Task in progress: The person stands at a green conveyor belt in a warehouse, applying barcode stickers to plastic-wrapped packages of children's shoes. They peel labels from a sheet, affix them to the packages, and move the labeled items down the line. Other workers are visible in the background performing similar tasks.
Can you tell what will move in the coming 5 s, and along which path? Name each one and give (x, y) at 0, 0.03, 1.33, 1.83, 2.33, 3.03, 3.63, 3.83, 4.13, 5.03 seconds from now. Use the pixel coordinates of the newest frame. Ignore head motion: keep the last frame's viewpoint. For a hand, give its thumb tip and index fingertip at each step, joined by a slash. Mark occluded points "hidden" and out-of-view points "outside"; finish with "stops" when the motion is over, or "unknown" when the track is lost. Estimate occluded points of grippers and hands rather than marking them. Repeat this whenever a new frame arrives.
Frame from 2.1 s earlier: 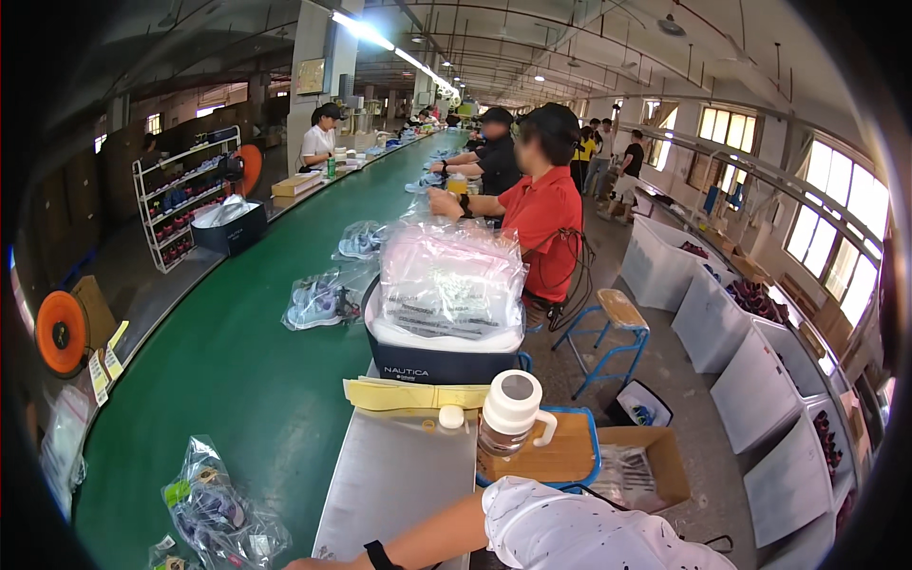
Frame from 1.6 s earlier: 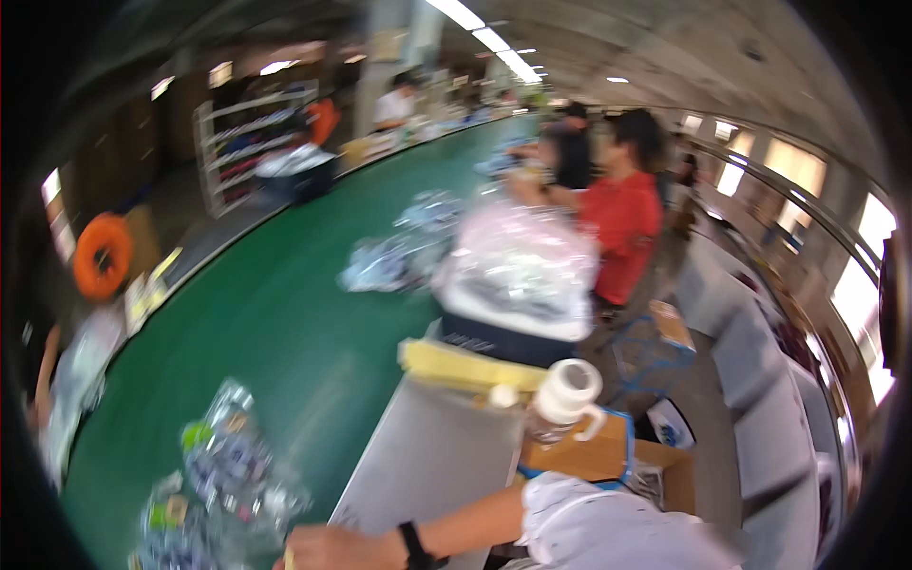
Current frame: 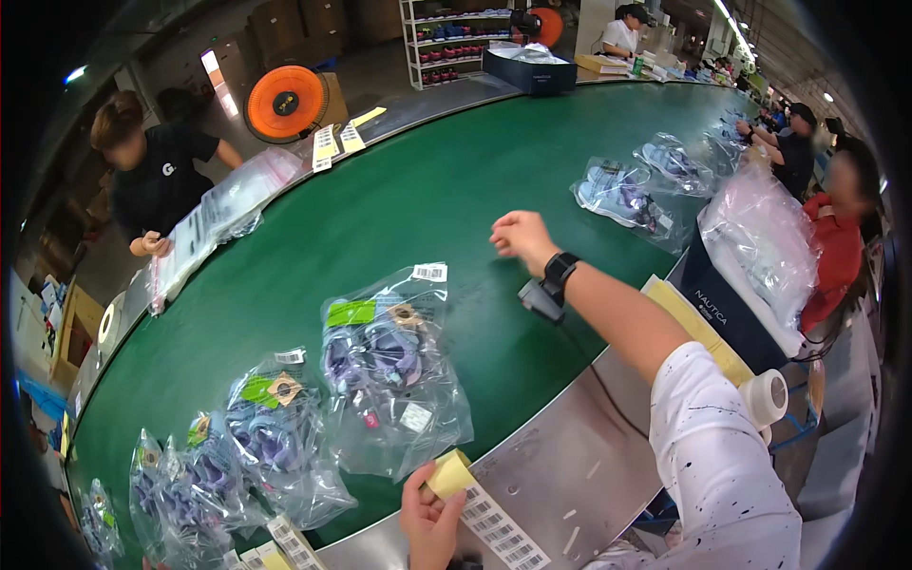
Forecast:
barcode label strip with yellow backing: (487, 516) (487, 516) (505, 509) (519, 494) (517, 482) (517, 489) (517, 484) (515, 487) (519, 483) (489, 473)
small white barcode sticker: hidden hidden (465, 490) (507, 336) (528, 234) (520, 229) (479, 270) (474, 279) (337, 311) (337, 311)
left hand: (459, 495)/(434, 468) (461, 495)/(437, 468) (475, 477)/(470, 465) (492, 474)/(472, 448) (484, 460)/(465, 438) (483, 464)/(468, 445) (484, 462)/(470, 443) (489, 461)/(476, 442) (506, 449)/(504, 442) (447, 449)/(446, 434)
right hand: (486, 237)/(484, 230) (505, 227)/(502, 225) (494, 466)/(490, 462) (508, 477)/(507, 473) (506, 267)/(515, 240) (517, 240)/(520, 230) (477, 265)/(480, 264) (487, 269)/(486, 250) (508, 297)/(507, 293) (480, 441)/(486, 444)

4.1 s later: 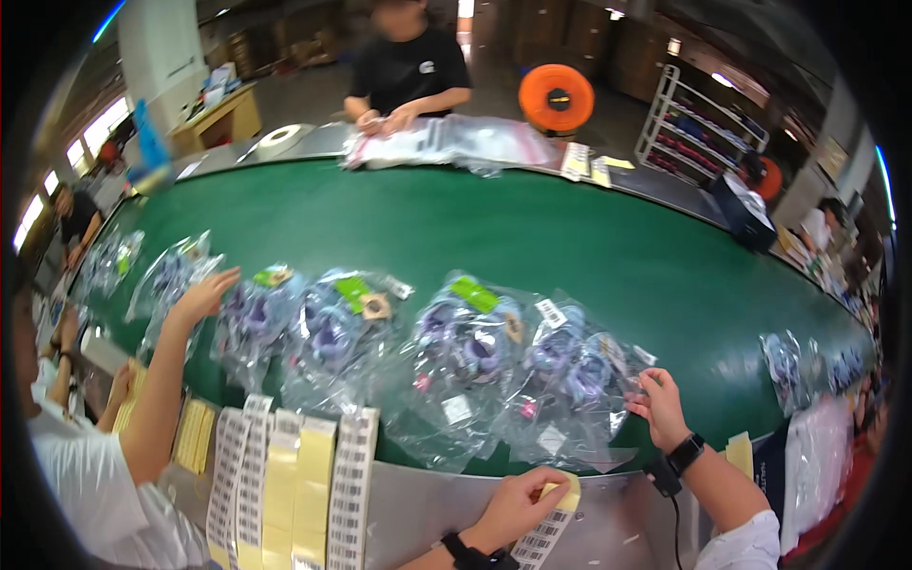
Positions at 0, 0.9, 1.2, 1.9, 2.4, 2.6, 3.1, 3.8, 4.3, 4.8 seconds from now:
barcode label strip with yellow backing: (547, 524) (534, 499) (534, 512) (527, 506) (526, 498) (531, 498) (527, 507) stops
left hand: (564, 490)/(564, 484) (525, 455)/(532, 444) (520, 456)/(524, 442) (514, 464)/(519, 451) (515, 462)/(517, 450) (518, 462)/(523, 451) (525, 472)/(528, 462) (525, 469)/(528, 458) (527, 470)/(529, 454) (539, 469)/(541, 455)
right hand: (643, 377)/(642, 374) (550, 469)/(550, 475) (544, 467)/(546, 467) (542, 470)/(544, 467) (540, 472)/(543, 467) (543, 476)/(544, 468) (547, 474)/(543, 462) (551, 483)/(547, 468) (554, 484)/(550, 467) (564, 480)/(561, 470)

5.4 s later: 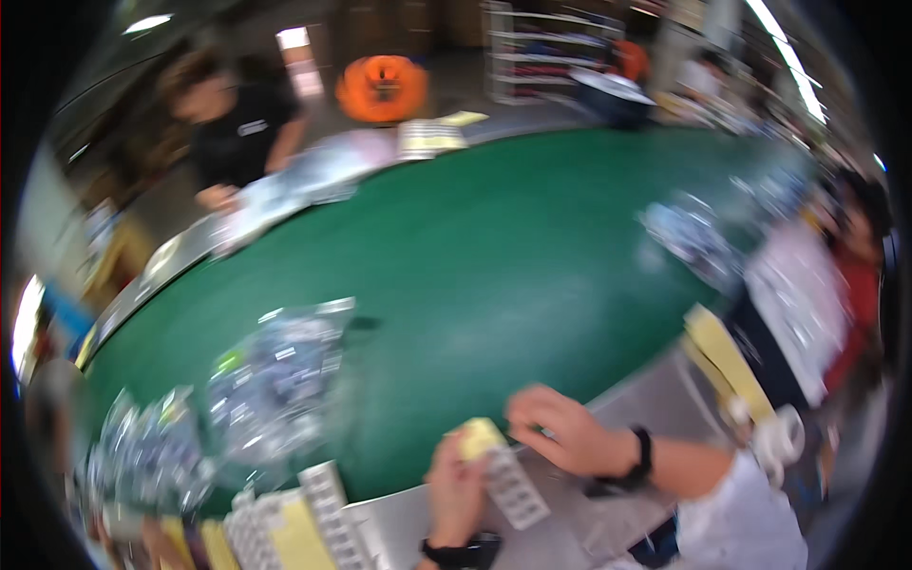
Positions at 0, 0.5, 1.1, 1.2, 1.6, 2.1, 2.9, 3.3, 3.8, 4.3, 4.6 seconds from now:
barcode label strip with yellow backing: (503, 475) (493, 486) (493, 494) (493, 497) (498, 490) (501, 485) (501, 473) (503, 473) (504, 478) (498, 471) (486, 463)
clear bag of blue children's shoes: (691, 239) (697, 247) (565, 288) (437, 321) stops
small white barcode sticker: (640, 275) (681, 195) (561, 171) (546, 131) (529, 205) (499, 219) (476, 233) (470, 241) (456, 245) stops
left hand: (482, 455)/(467, 430) (461, 459)/(456, 440) (462, 463)/(459, 446) (466, 466)/(462, 449) (478, 459)/(476, 446) (486, 460)/(486, 447) (495, 456)/(494, 445) (496, 456)/(497, 446) (497, 457)/(496, 445) (460, 443)/(460, 428) (455, 444)/(453, 430)
right hand: (523, 429)/(528, 421) (681, 244)/(682, 209) (563, 236)/(566, 192) (542, 208)/(552, 169) (507, 240)/(529, 215) (505, 215)/(508, 215) (483, 230)/(479, 238) (477, 238)/(479, 242) (455, 246)/(453, 235) (506, 400)/(504, 407) (484, 445)/(490, 452)

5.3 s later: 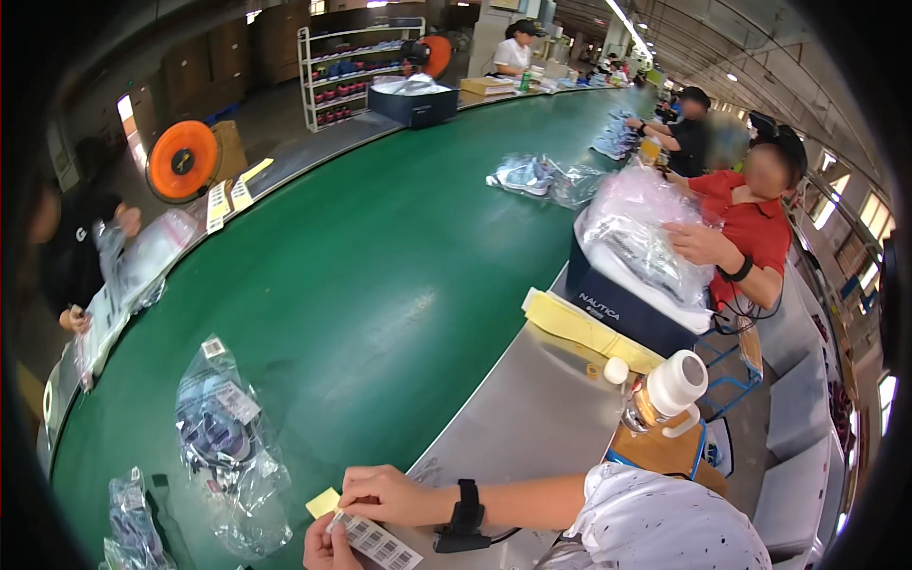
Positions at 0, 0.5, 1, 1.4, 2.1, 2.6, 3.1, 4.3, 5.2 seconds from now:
barcode label strip with yellow backing: (366, 534) (372, 531) (362, 523) hidden hidden (413, 525) stops
clear bag of blue children's shoes: (542, 178) (542, 178) (542, 178) (542, 178) (528, 195) (359, 323) (236, 479) stops
small white barcode sticker: (338, 519) (352, 515) (377, 223) (533, 163) (498, 163) (324, 281) (207, 287) (259, 356) (233, 365)
left hand: (336, 523)/(333, 513) (350, 525)/(319, 502) (346, 524)/(316, 505) (345, 545)/(311, 525) (348, 546)/(322, 530) (403, 502)/(403, 493) (409, 497)/(407, 485) (411, 508)/(408, 497) (411, 506)/(406, 494)
right hand: (349, 510)/(348, 506) (357, 509)/(355, 508) (389, 273)/(400, 228) (506, 185)/(531, 159) (506, 195)/(499, 169) (333, 325)/(329, 285) (233, 312)/(231, 279) (262, 346)/(264, 348) (234, 356)/(235, 355)

